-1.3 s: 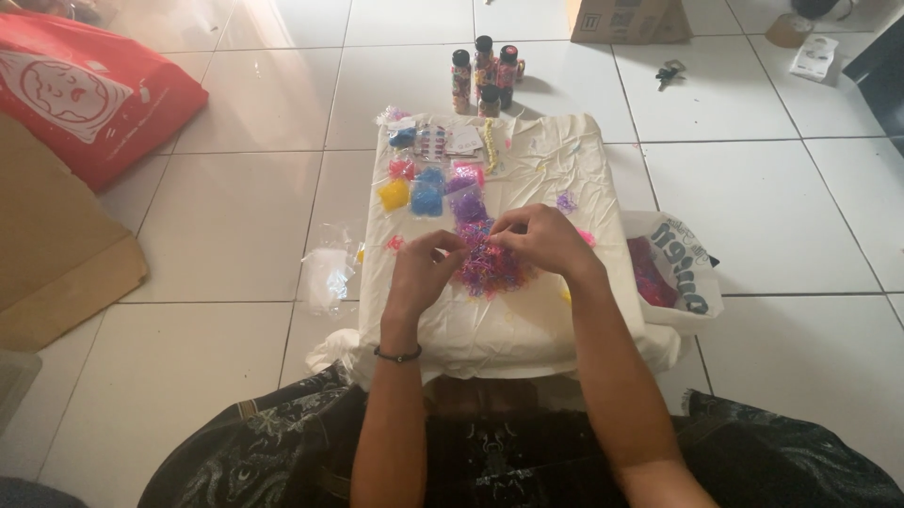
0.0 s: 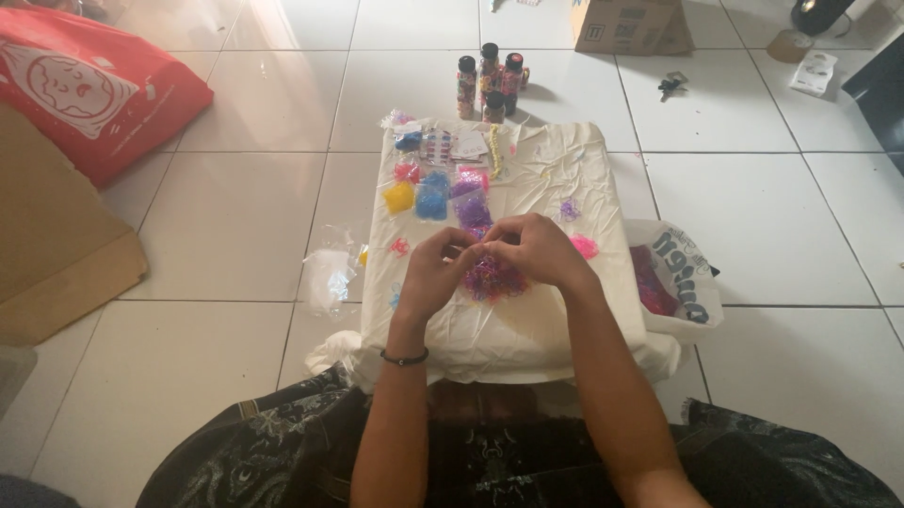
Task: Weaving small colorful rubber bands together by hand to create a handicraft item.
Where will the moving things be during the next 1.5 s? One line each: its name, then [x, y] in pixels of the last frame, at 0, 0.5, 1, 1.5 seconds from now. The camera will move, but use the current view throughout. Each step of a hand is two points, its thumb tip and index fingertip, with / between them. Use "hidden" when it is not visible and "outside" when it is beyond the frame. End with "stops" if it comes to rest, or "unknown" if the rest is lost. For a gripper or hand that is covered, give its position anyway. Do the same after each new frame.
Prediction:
small pink rubber band: [479, 246] [477, 232] [476, 229] [471, 229]
left hand: [483, 251]/[477, 245] [466, 239]/[470, 239] stops
right hand: [487, 253]/[485, 252] [495, 244]/[485, 235] [486, 236]/[485, 230] [479, 235]/[478, 232]

